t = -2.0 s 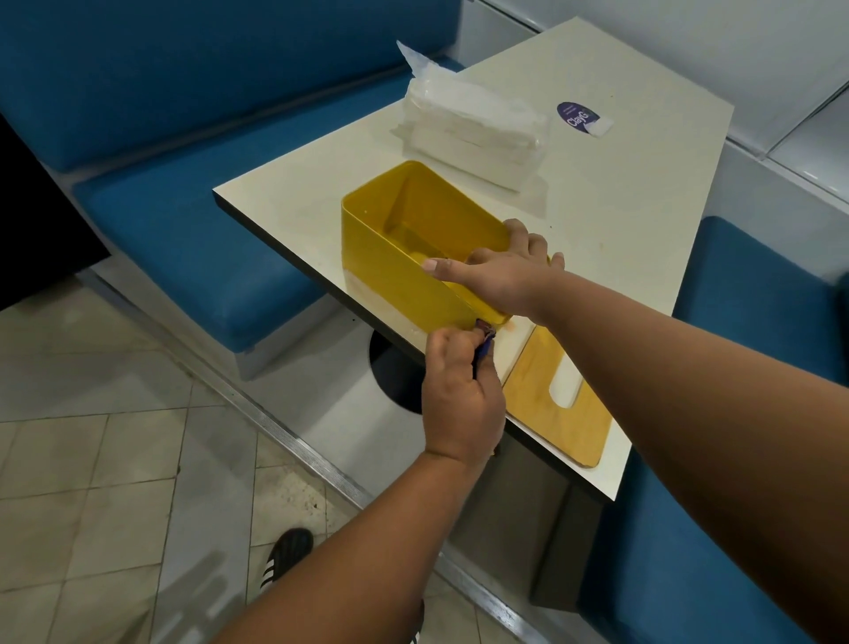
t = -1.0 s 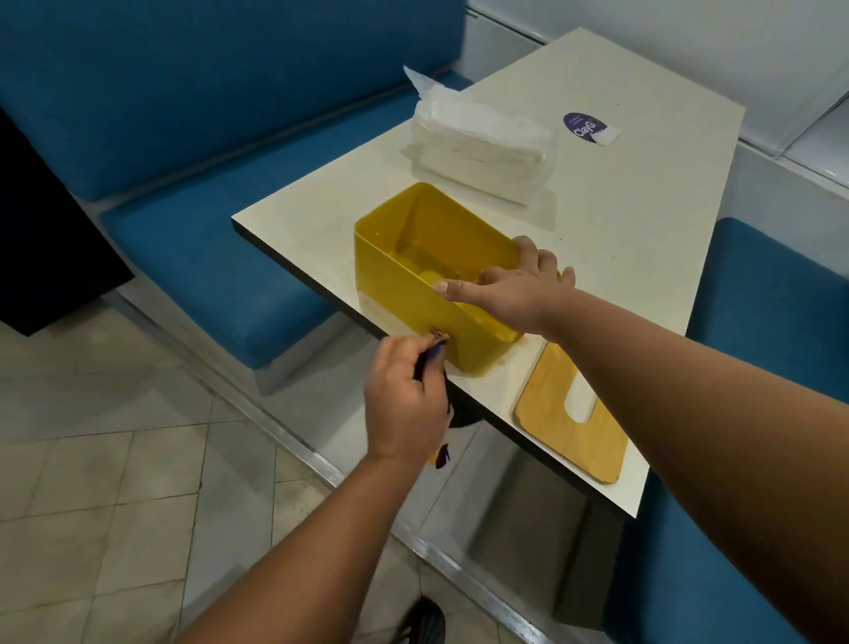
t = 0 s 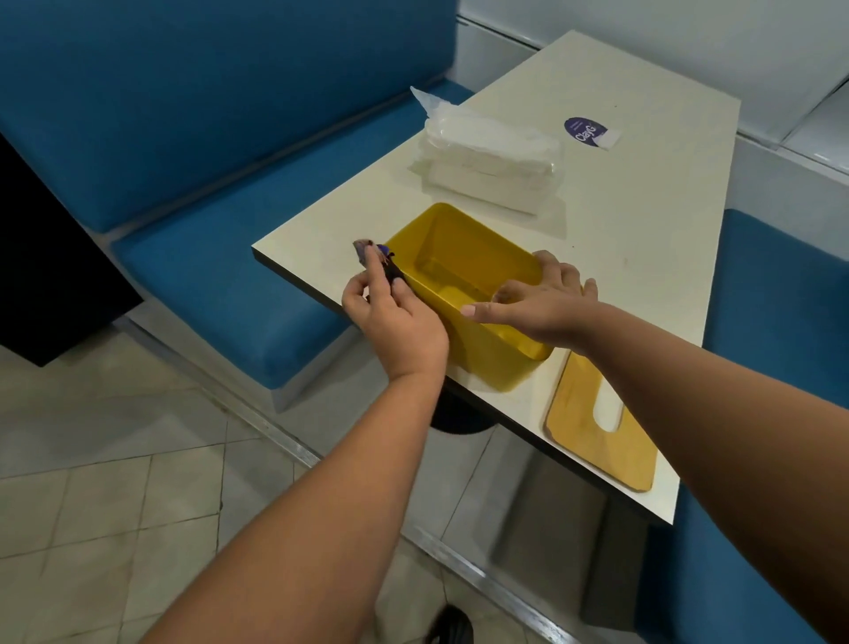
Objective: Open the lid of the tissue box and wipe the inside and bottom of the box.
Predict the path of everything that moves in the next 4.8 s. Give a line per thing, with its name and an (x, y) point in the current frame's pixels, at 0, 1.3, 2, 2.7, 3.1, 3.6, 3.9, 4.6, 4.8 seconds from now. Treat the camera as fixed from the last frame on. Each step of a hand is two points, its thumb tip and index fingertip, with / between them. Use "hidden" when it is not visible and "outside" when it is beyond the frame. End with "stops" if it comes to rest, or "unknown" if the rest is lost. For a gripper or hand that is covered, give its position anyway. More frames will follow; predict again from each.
yellow plastic tissue box: (467, 295) (467, 293) (483, 291) (493, 297) (489, 280) stops
patterned orange and black cloth: (382, 263) (386, 317) (366, 283) (432, 384) (375, 378) (400, 344) (402, 347) (400, 369) (397, 339)
left hand: (393, 280)/(366, 247) (367, 284)/(369, 266) (380, 240)/(406, 232) (441, 347)/(448, 325) (371, 313)/(377, 312) (397, 284)/(411, 275) (397, 289)/(411, 276) (388, 306)/(406, 307) (392, 276)/(410, 269)
right hand: (467, 314)/(488, 310) (471, 312)/(491, 313) (572, 284)/(580, 298) (518, 233)/(541, 211) (415, 258)/(427, 288) (415, 276)/(415, 295) (416, 274)/(418, 294) (419, 277)/(422, 290) (418, 276)/(427, 304)

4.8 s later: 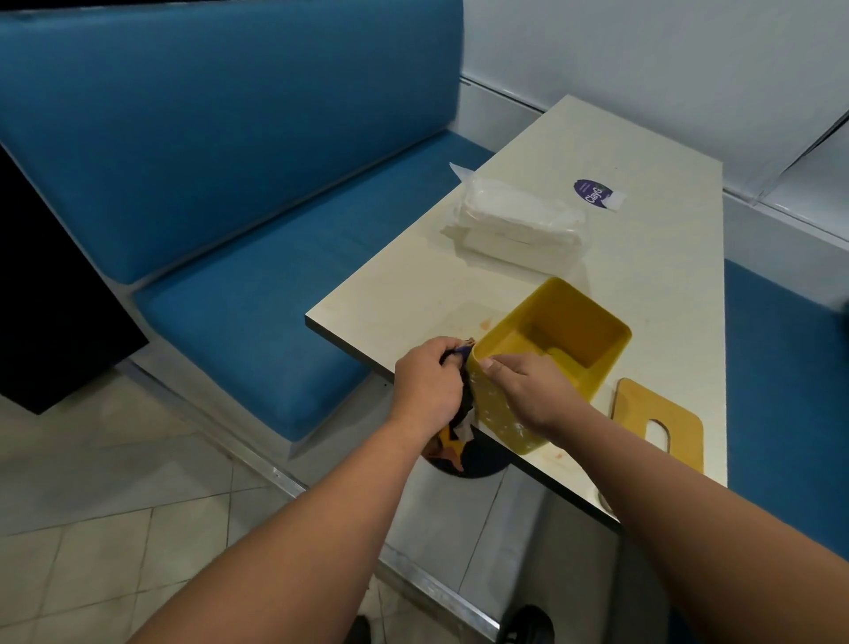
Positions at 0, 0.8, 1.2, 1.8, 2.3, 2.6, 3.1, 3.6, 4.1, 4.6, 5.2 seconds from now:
patterned orange and black cloth: (458, 412) (453, 418) (488, 418) (476, 419) (490, 430) (477, 434) (502, 470) (486, 456) (508, 480) (477, 421) (465, 446)
left hand: (453, 351)/(468, 343) (452, 364)/(465, 358) (475, 375)/(476, 371) (455, 371)/(464, 372) (462, 380)/(470, 384) (455, 384)/(461, 386) (479, 419)/(488, 424) (466, 406)/(474, 407) (488, 425)/(493, 430) (465, 379)/(469, 376) (454, 392)/(446, 383)

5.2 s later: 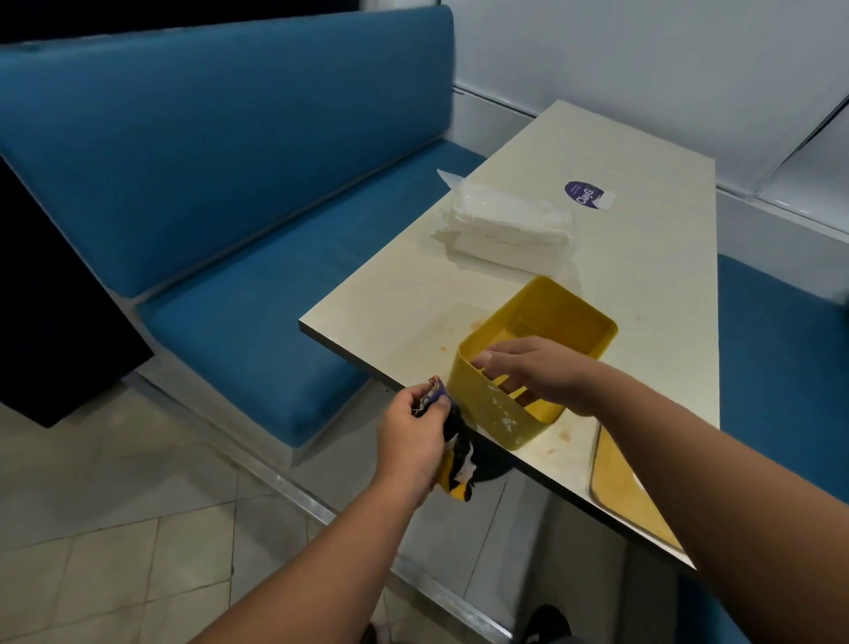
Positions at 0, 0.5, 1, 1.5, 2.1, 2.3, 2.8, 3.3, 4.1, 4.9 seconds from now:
patterned orange and black cloth: (454, 442) (496, 435) (483, 409) (487, 415) (478, 418) (478, 417) (502, 461) (537, 453) (505, 435) (480, 439)
left hand: (442, 390)/(435, 382) (482, 384)/(488, 389) (485, 400)/(491, 397) (486, 408)/(493, 402) (478, 410)/(483, 412) (478, 413)/(481, 414) (482, 424)/(485, 420) (493, 395)/(493, 395) (447, 376)/(446, 379) (457, 402)/(446, 388)
right hand: (476, 356)/(470, 362) (471, 366)/(469, 389) (472, 366)/(471, 383) (471, 364)/(469, 384) (473, 364)/(469, 374) (473, 365)/(469, 375) (473, 363)/(468, 360) stops

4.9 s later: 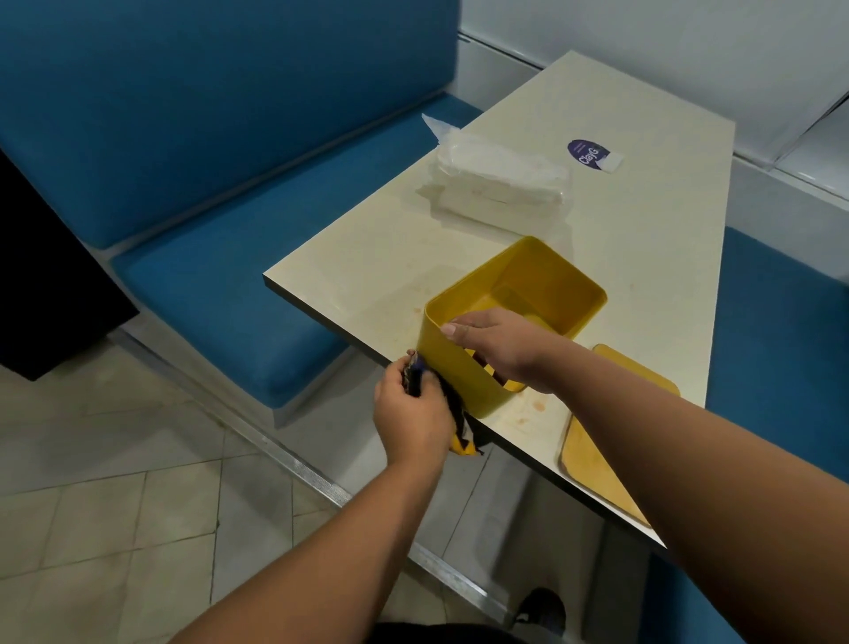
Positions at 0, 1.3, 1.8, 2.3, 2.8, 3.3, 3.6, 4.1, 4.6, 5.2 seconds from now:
yellow plastic tissue box: (511, 323) (512, 323) (511, 321) (510, 327) (508, 335) (523, 348) (520, 349) (517, 354) (515, 358) (505, 333)
patterned orange and black cloth: (447, 405) (429, 376) (518, 419) (436, 415) (405, 333) (417, 318) (452, 261) (459, 241) (481, 239) (387, 293)
left hand: (425, 366)/(414, 351) (411, 329)/(437, 317) (477, 379)/(464, 349) (413, 356)/(421, 346) (452, 295)/(466, 293) (419, 283)/(427, 259) (448, 267)/(471, 239) (445, 244)/(463, 221) (463, 250)/(482, 225) (455, 222)/(436, 236)
right hand: (440, 324)/(440, 321) (442, 323)/(442, 317) (442, 320)/(438, 329) (440, 327)/(439, 335) (570, 341)/(578, 341) (598, 322)/(582, 312) (577, 323)/(562, 316) (568, 321)/(553, 311) (561, 318)/(549, 308) (569, 279)/(546, 250)

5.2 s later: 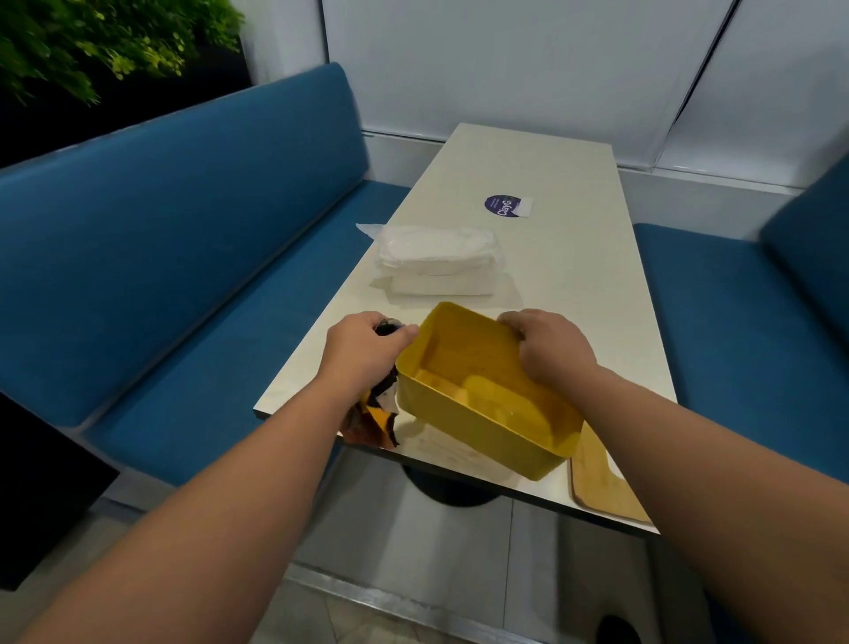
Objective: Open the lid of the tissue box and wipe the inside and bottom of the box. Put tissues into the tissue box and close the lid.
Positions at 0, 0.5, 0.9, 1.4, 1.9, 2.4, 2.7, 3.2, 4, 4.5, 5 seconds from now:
yellow plastic tissue box: (487, 390) (482, 402) (475, 413) stops
patterned orange and black cloth: (375, 401) (366, 427) (374, 346) (563, 293) (588, 312) (571, 328) (580, 318) stops
stack of white tissues: (436, 250) (436, 250) (436, 250) (436, 250) (436, 250) (436, 250) (436, 250) (436, 250) (436, 250) (412, 254) (429, 251)
left hand: (414, 319)/(401, 333) (403, 348)/(396, 363) (396, 265)/(392, 288) (563, 289)/(545, 227) (561, 290)/(557, 272) (541, 300)/(543, 290) (532, 250)/(532, 244) (358, 234)/(363, 245) (383, 211)/(386, 224) (394, 233)/(387, 259) (407, 247)/(400, 259)
right hand: (523, 333)/(496, 313) (506, 343)/(476, 331) (448, 287)/(457, 282) (590, 282)/(581, 278) (619, 299)/(618, 294) (601, 302)/(613, 303) (569, 244)/(579, 242) (475, 227)/(480, 222) (406, 228)/(406, 237) (409, 225)/(412, 237) (466, 212)/(479, 217)

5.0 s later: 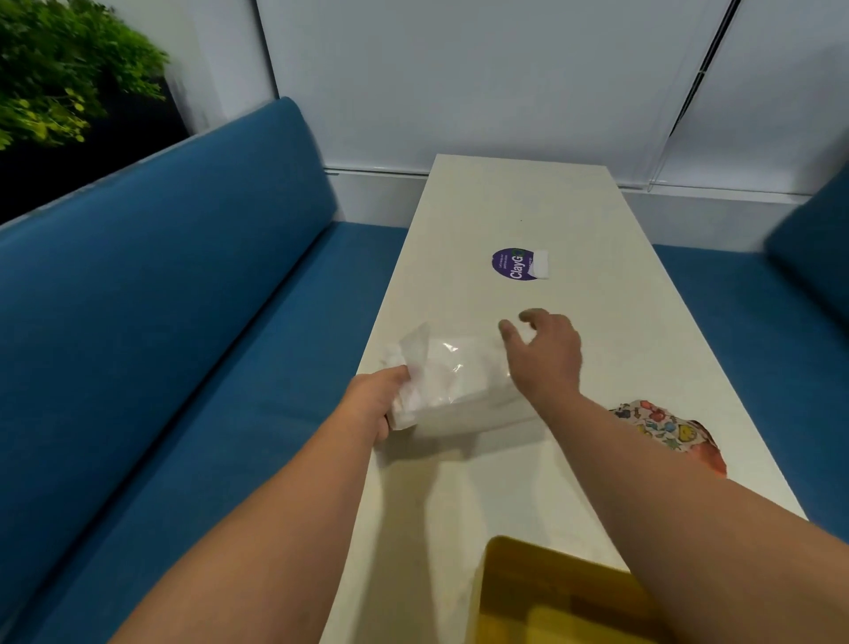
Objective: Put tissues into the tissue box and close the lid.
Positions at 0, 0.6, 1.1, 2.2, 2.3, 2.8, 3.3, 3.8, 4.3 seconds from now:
stack of white tissues: (455, 376) (429, 385) (380, 399) (415, 319) (496, 336) (645, 572) outside outside outside
clear plastic tissue bag: (478, 378) (468, 389) (464, 391) (451, 387) stops
left hand: (424, 372)/(413, 384) (382, 391)/(378, 389) (347, 397)/(344, 398) (350, 290)/(346, 295) (423, 306)/(420, 312) (581, 545)/(536, 517) (557, 599)/(505, 560) (544, 625)/(513, 581) (574, 605)/(567, 568)
right hand: (503, 321)/(517, 320) (556, 351)/(548, 358) (560, 348)/(552, 358) (488, 385)/(462, 408) (516, 388)/(451, 408) (781, 597)/(708, 534) outside/(720, 635) outside (681, 619)/(689, 572)

